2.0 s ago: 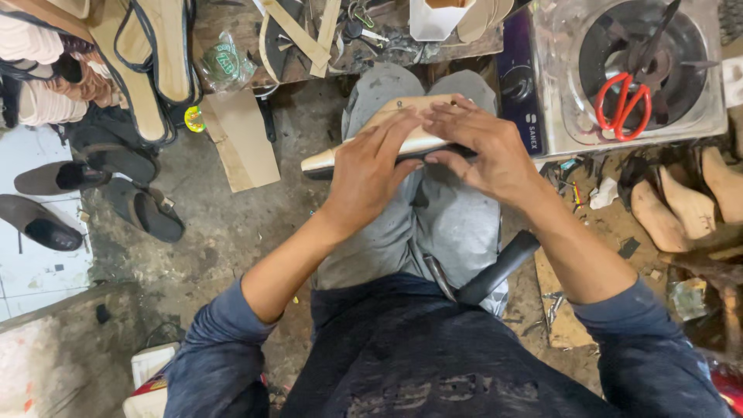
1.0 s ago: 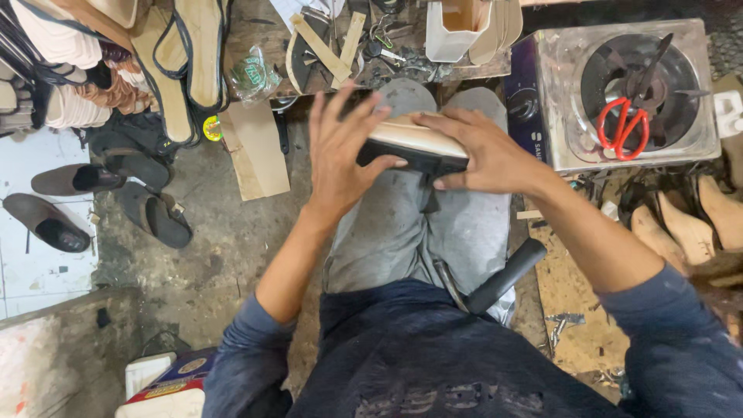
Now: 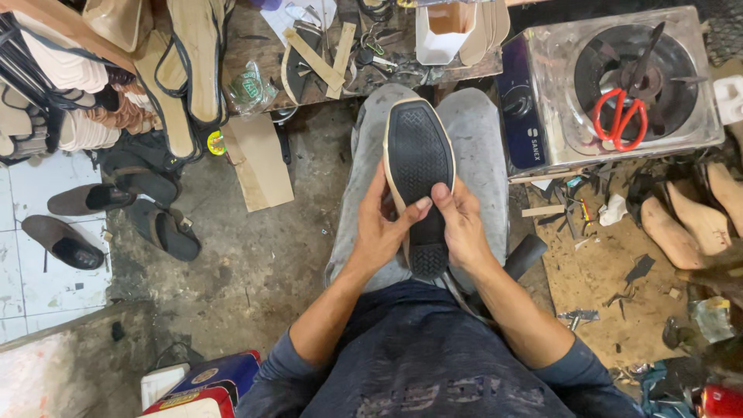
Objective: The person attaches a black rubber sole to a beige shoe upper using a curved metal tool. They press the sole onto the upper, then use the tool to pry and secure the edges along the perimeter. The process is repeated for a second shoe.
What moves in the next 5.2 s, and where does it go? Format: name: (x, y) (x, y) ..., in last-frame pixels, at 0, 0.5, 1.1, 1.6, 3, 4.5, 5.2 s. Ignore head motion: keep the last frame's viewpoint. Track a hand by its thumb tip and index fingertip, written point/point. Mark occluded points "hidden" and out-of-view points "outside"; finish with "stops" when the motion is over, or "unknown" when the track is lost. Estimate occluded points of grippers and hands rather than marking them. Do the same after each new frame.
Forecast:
beige shoe with black sole on a wooden last: (420, 186) (425, 221) (427, 227) (429, 230) (417, 243) (425, 231) (464, 168)
curved metal cobbler's hammer with black handle: (493, 284) (493, 284) (493, 284) (493, 284) (499, 240) (497, 161) (557, 202)
left hand: (425, 200)/(401, 151) (422, 212)/(416, 188) (427, 206)/(425, 191) (427, 222)/(428, 168) (429, 150)/(459, 187) (433, 151)/(462, 185) (457, 108)/(520, 96)
right hand: (439, 188)/(424, 174) (437, 208)/(425, 195) (439, 197)/(432, 180) (422, 264)/(423, 221) (480, 228)/(470, 218) (470, 174)/(467, 161) (553, 208)/(548, 179)

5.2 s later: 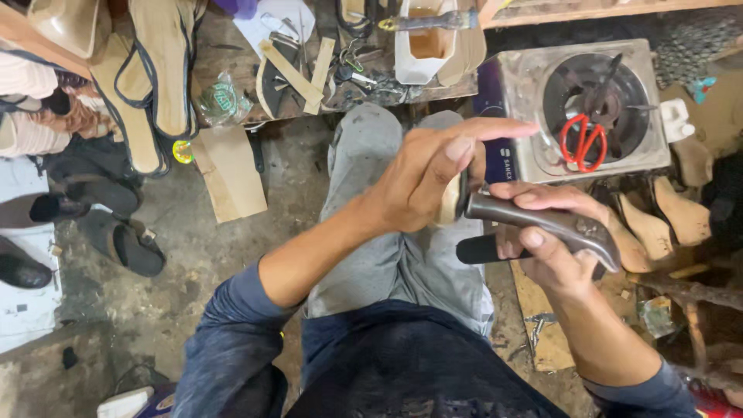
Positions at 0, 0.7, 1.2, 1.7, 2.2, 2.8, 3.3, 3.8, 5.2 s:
beige shoe with black sole on a wooden last: (450, 197) (443, 227) (434, 231) (425, 233) (402, 233) (415, 220) (416, 216) (413, 218) (415, 223)
curved metal cobbler's hammer with black handle: (534, 229) (546, 308) (534, 309) (539, 315) (487, 325) (523, 336) (512, 320) (502, 303) (499, 198)
left hand: (447, 144)/(500, 129) (487, 176)/(511, 209) (483, 202)/(501, 231) (481, 220)/(496, 245) (404, 227)/(380, 201) (426, 237)/(421, 230) (431, 246)/(414, 228) (431, 251)/(411, 228) (438, 263)/(430, 238)
right hand: (529, 232)/(523, 204) (513, 290)/(515, 267) (514, 297)/(506, 273) (506, 291)/(501, 269) (460, 323)/(458, 300) (485, 325)/(483, 305) (488, 305)/(485, 290) (486, 279)/(480, 268) (472, 198)/(469, 188)

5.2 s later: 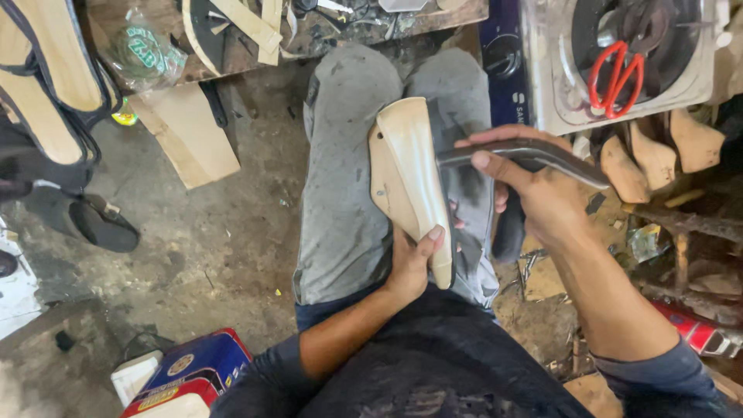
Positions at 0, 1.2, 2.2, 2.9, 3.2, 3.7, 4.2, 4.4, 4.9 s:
beige shoe with black sole on a wooden last: (412, 186) (410, 208) (412, 218) (465, 7) (462, 57) (447, 74) (332, 167) (377, 202) (407, 223)
curved metal cobbler's hammer with black handle: (519, 168) (503, 209) (521, 229) (482, 357) (482, 357) (482, 357) (465, 310) (474, 313) (525, 230)
left hand: (440, 233)/(430, 201) (420, 158)/(424, 146) (407, 235)/(401, 187) outside (417, 130)/outside (412, 148)/outside (294, 160)/(319, 136) (364, 212)/(354, 159) (407, 167)/(423, 149)
right hand: (483, 165)/(478, 149) (487, 206)/(480, 192) (483, 224)/(483, 198) outside outside outside (462, 310)/(437, 288) (483, 314)/(465, 286) (500, 218)/(490, 189)

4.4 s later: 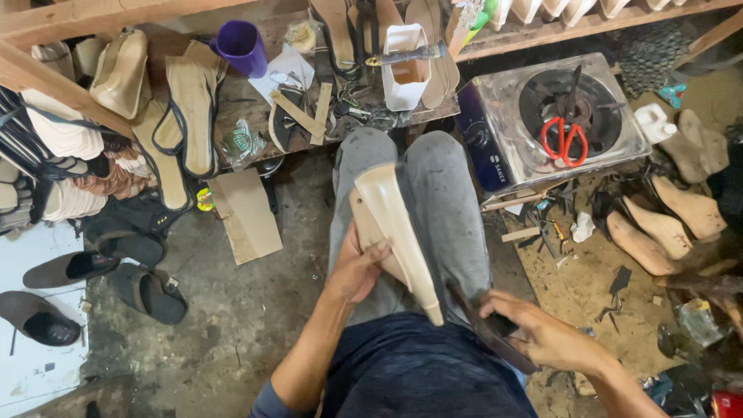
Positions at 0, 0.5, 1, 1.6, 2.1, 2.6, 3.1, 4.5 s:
beige shoe with black sole on a wooden last: (395, 236) (419, 248) (413, 238) (409, 235) (417, 186) (414, 189) (407, 193) (421, 260)
curved metal cobbler's hammer with black handle: (490, 331) (507, 228) (488, 194) (478, 183) (494, 233) (509, 210) (511, 210) (496, 250)
left hand: (384, 239)/(377, 206) (415, 203)/(428, 194) (419, 207)/(428, 199) (411, 196)/(422, 187) (419, 181)/(420, 181) (425, 210)/(421, 203) (423, 221)/(418, 214) (425, 285)/(430, 278)
right hand: (505, 348)/(482, 316) (493, 233)/(483, 217) (467, 215)/(461, 202) (455, 196)/(449, 188) (499, 231)/(482, 215) (491, 241)/(480, 218) (491, 239)/(476, 221) (468, 267)/(464, 262)

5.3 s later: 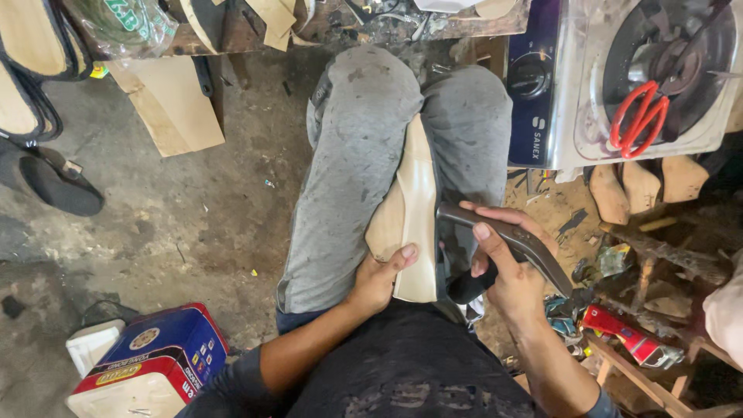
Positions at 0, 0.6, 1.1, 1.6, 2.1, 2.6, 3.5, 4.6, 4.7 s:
beige shoe with black sole on a wooden last: (410, 217) (413, 222) (406, 212) (426, 159) (434, 118) (430, 115) (409, 101) (422, 111) (423, 109)
curved metal cobbler's hammer with black handle: (502, 244) (520, 206) (514, 166) (574, 218) (580, 204) (571, 167) (495, 180) (630, 150) (604, 181)
left hand: (409, 251)/(417, 235) (415, 256)/(424, 240) (404, 239)/(426, 231) (329, 176)/(330, 118) (369, 94)/(339, 58) (383, 94)/(352, 60) (370, 85)/(333, 54) (350, 79)/(326, 46) (353, 77)/(326, 46)
right hand: (479, 228)/(479, 215) (474, 197)/(477, 180) (481, 153)/(483, 138) (552, 196)/(553, 174) (523, 179)/(529, 150) (495, 161)/(492, 131) (422, 162)/(413, 131) (544, 155)/(544, 125) (538, 157)/(539, 129)

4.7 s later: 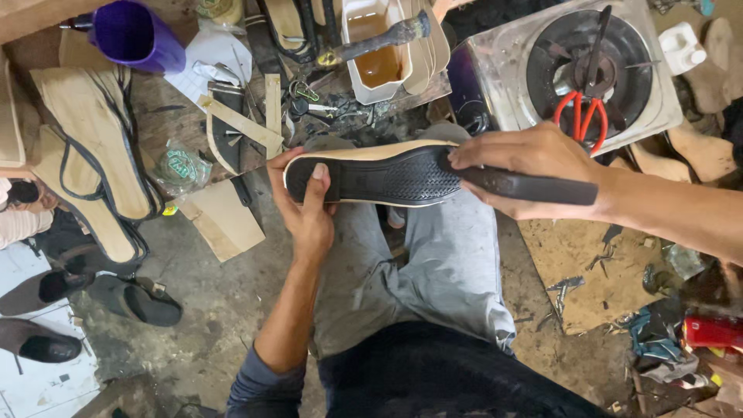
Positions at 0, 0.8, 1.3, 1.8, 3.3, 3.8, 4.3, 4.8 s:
curved metal cobbler's hammer with black handle: (522, 183) (507, 176) (529, 214) (507, 218) (451, 203) (575, 243) (524, 187) (402, 215)
left hand: (321, 167)/(300, 154) (308, 168)/(290, 149) (315, 168)/(294, 150) (319, 168)/(296, 152) (309, 168)/(289, 154) (314, 168)/(294, 153) (299, 167)/(299, 147) (293, 164)/(310, 146)
right hand: (466, 182)/(458, 162) (458, 193)/(446, 169) (483, 215)/(467, 201) (467, 220)/(450, 197) (442, 234)/(445, 210) (533, 239)/(522, 227) (504, 203)/(497, 212) (407, 229)/(406, 213)

